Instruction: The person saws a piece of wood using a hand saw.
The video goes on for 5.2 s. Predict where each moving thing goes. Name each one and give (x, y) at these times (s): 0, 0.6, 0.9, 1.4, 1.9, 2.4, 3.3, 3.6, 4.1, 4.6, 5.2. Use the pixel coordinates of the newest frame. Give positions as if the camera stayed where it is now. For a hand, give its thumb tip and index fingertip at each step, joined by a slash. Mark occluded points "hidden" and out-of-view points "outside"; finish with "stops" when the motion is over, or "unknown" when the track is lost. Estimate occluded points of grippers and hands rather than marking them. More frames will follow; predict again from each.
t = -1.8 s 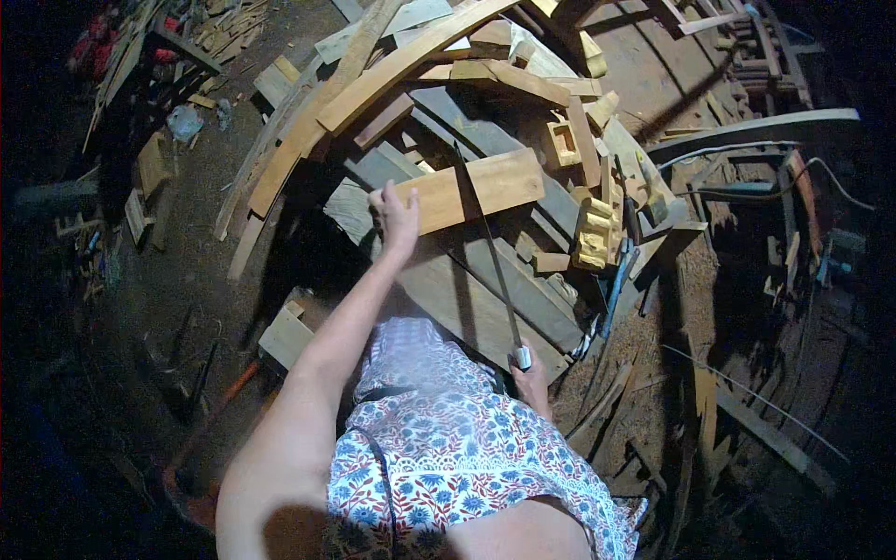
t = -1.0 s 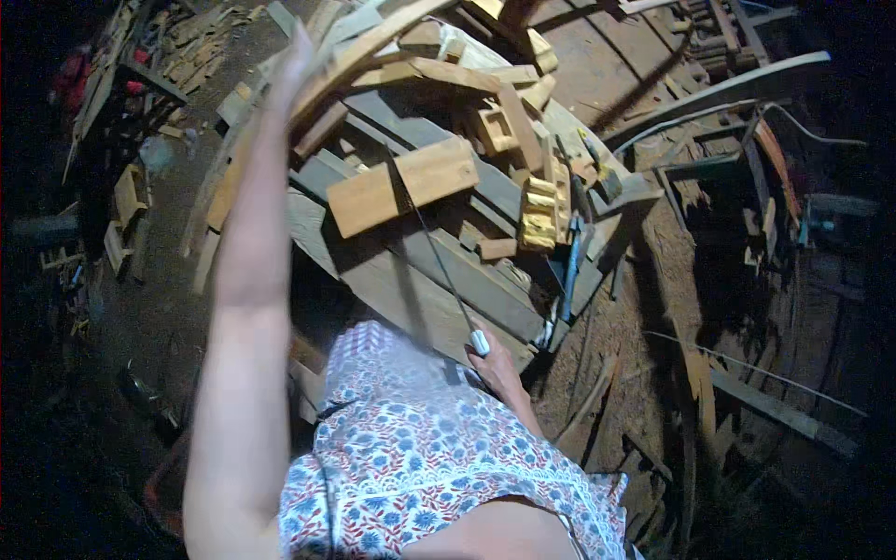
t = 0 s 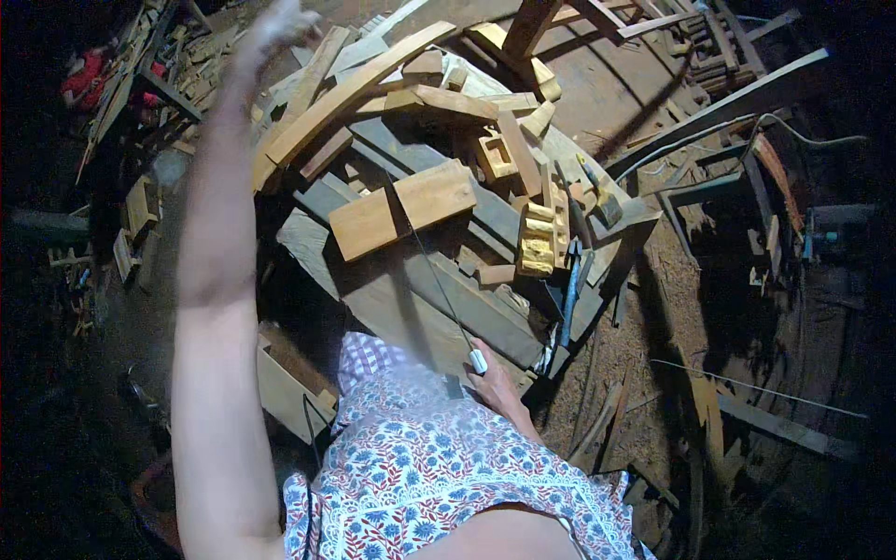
hand saw with a white handle: (435, 276) (442, 274) (443, 274) (430, 274) (432, 278) (418, 240) (418, 240) (422, 242) (421, 241) (415, 179) (422, 249)
rectangular light-brown wooden block: (402, 209) (402, 209) (402, 209) (408, 205) (399, 216) (401, 221) (392, 214) (398, 223) stops
left hand: (332, 24)/outside (414, 53)/(420, 55) (452, 139)/(492, 85) (378, 183)/(362, 170) (384, 201)/(368, 191) (386, 202)/(368, 194) (380, 206)/(363, 203) (381, 210)/(366, 210) (369, 218)/(361, 213) (378, 213)/(361, 214) (368, 217)/(362, 212)
right hand: (467, 371)/(474, 339) (467, 368)/(477, 340) (464, 370)/(475, 341) (463, 374)/(471, 338) (466, 380)/(474, 344) (443, 338)/(453, 302) (458, 325)/(461, 293) (465, 327)/(465, 296) (472, 337)/(472, 301) (474, 321)/(487, 288) (467, 344)/(472, 321)

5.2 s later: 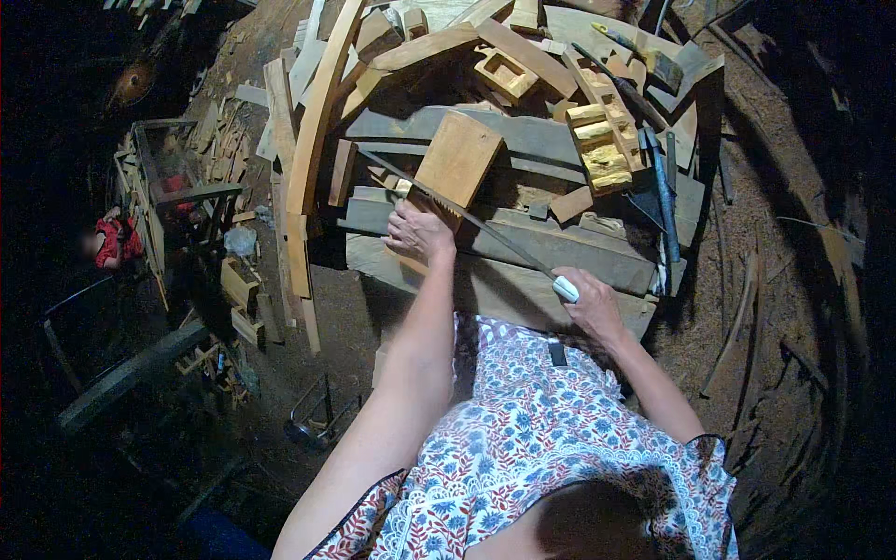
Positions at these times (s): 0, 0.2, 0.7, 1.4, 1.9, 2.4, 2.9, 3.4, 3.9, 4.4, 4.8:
hand saw with a white handle: (473, 220) (474, 220) (500, 241) (505, 252) (517, 262) (521, 260) (491, 240) (458, 209) (452, 203) (464, 211) (493, 239)
right hand: (564, 299)/(559, 274) (565, 296)/(560, 272) (589, 321)/(585, 292) (592, 334)/(584, 302) (611, 350)/(606, 317) (604, 339)/(601, 315) (580, 325)/(575, 298) (553, 295)/(547, 272) (541, 288)/(537, 263) (559, 296)/(552, 270) (578, 319)/(575, 294)

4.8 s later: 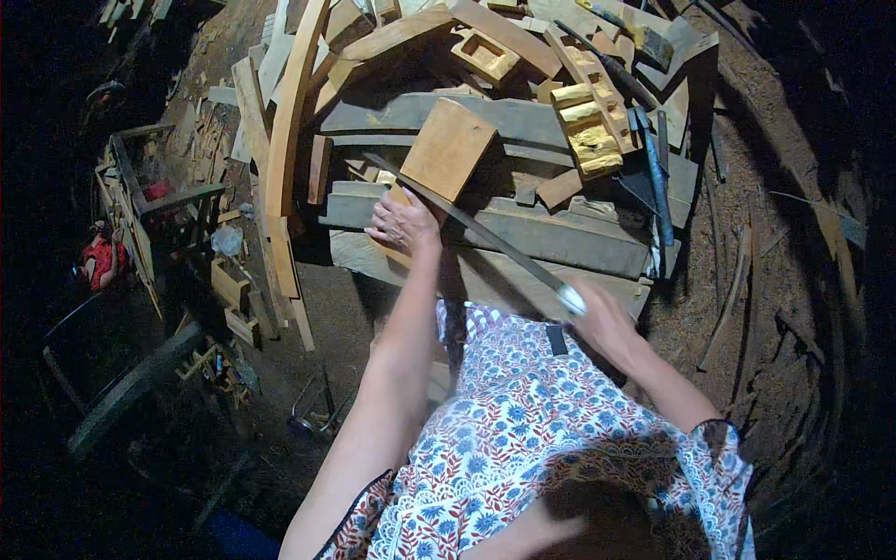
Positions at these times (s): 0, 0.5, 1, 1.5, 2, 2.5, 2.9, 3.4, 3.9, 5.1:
hand saw with a white handle: (480, 230) (489, 236) (512, 254) (475, 231) (469, 214) (478, 216) (471, 208) (482, 213) (491, 195) (486, 200)
rectangular light-brown wooden block: (433, 181) (435, 181) (436, 180) (452, 195) (438, 189) (431, 186) (435, 186) (425, 188) (436, 166) (443, 173)
left hand: (405, 188)/(386, 197) (403, 191)/(386, 198) (404, 189)/(387, 199) (425, 198)/(404, 201) (411, 197)/(397, 205) (413, 202)/(389, 203) (424, 204)/(395, 205) (433, 216)/(398, 215) (397, 225)/(408, 239) (410, 195)/(394, 188)
right hand: (571, 307)/(566, 282) (583, 317)/(577, 291) (595, 336)/(591, 307) (558, 319)/(555, 290) (564, 272)/(556, 249) (561, 266)/(553, 244) (569, 253)/(558, 233) (560, 250)/(546, 224) (579, 238)/(562, 211) (589, 270)/(567, 227)

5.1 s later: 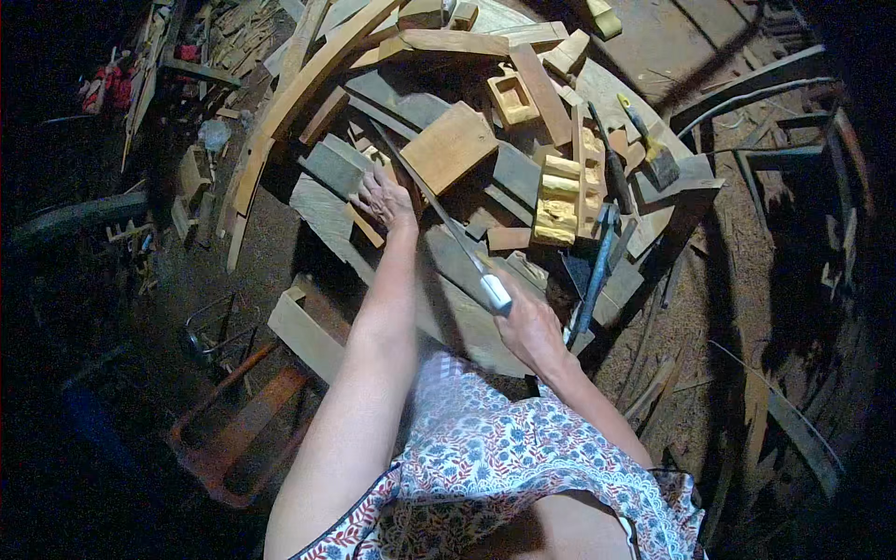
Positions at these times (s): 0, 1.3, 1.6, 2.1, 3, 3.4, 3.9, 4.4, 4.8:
hand saw with a white handle: (441, 213) (453, 228) (472, 263) (476, 261) (471, 241) (443, 200) (448, 209) (452, 209) (437, 191)
right hand: (498, 315)/(497, 270) (534, 338)/(525, 302) (546, 358)/(537, 319) (551, 352)/(543, 314) (545, 340)/(538, 303) (522, 302)/(514, 269) (524, 312)/(518, 279) (527, 318)/(519, 280) (512, 297)/(503, 262)

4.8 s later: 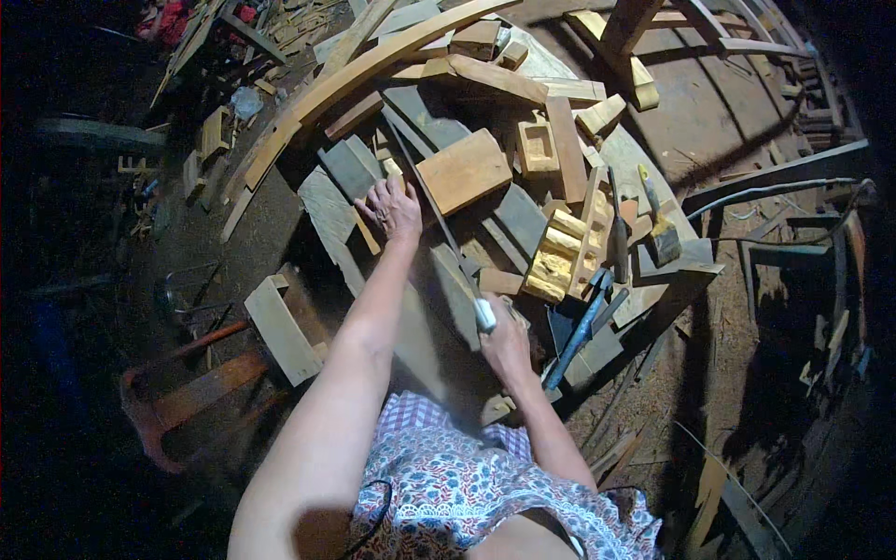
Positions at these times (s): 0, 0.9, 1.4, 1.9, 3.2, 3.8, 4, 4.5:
hand saw with a white handle: (440, 218) (445, 225) (529, 423) (560, 354) (429, 271) (410, 286) (412, 285) (428, 275)
rectangular light-brown wooden block: (431, 188) (433, 188) (434, 187) (441, 186) (437, 183) (423, 175) (414, 169) (430, 181)
left hand: (405, 185)/(390, 180) (407, 182)/(394, 174) (412, 175)/(400, 173) (430, 193)/(418, 183) (401, 211)/(388, 184) (393, 195)/(386, 162) (384, 192)/(376, 171) (385, 201)/(383, 180)
right hand: (487, 339)/(486, 302) (484, 331)/(484, 293) (523, 466)/(539, 439) (534, 479)/(554, 451) (468, 385)/(472, 355) (445, 390)/(452, 363) (443, 388)/(451, 360) (455, 374)/(462, 343)

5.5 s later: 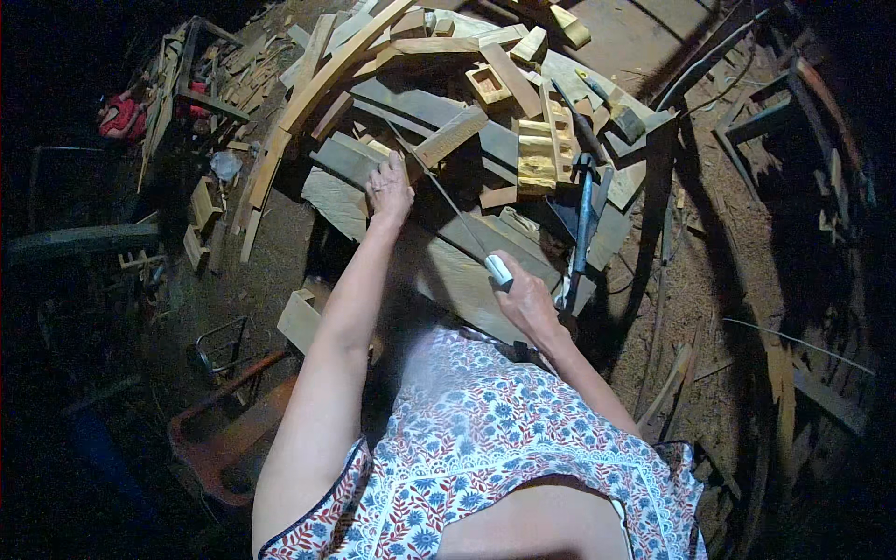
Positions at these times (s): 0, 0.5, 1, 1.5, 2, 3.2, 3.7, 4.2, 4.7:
hand saw with a white handle: (449, 203) (444, 193) (448, 188) (450, 207) (461, 217) (467, 208) (459, 201) (454, 187) (413, 118)
rectangular light-brown wooden block: (427, 153) (422, 156) (423, 157) (417, 156) (426, 172) (437, 167) (425, 164) (420, 157) (422, 152)
left hand: (404, 189)/(393, 156) (402, 183)/(396, 165) (403, 186)/(398, 169) (401, 195)/(393, 168) (416, 211)/(406, 182) (433, 204)/(400, 163) (418, 206)/(392, 158) (408, 203)/(386, 154) (412, 177)/(378, 152)
right hand: (497, 286)/(496, 256) (500, 280)/(499, 246) (504, 272)/(504, 242) (511, 289)/(503, 253) (521, 307)/(516, 271) (523, 293)/(527, 272) (517, 281)/(520, 254) (502, 266)/(506, 233) (507, 242)/(497, 201)

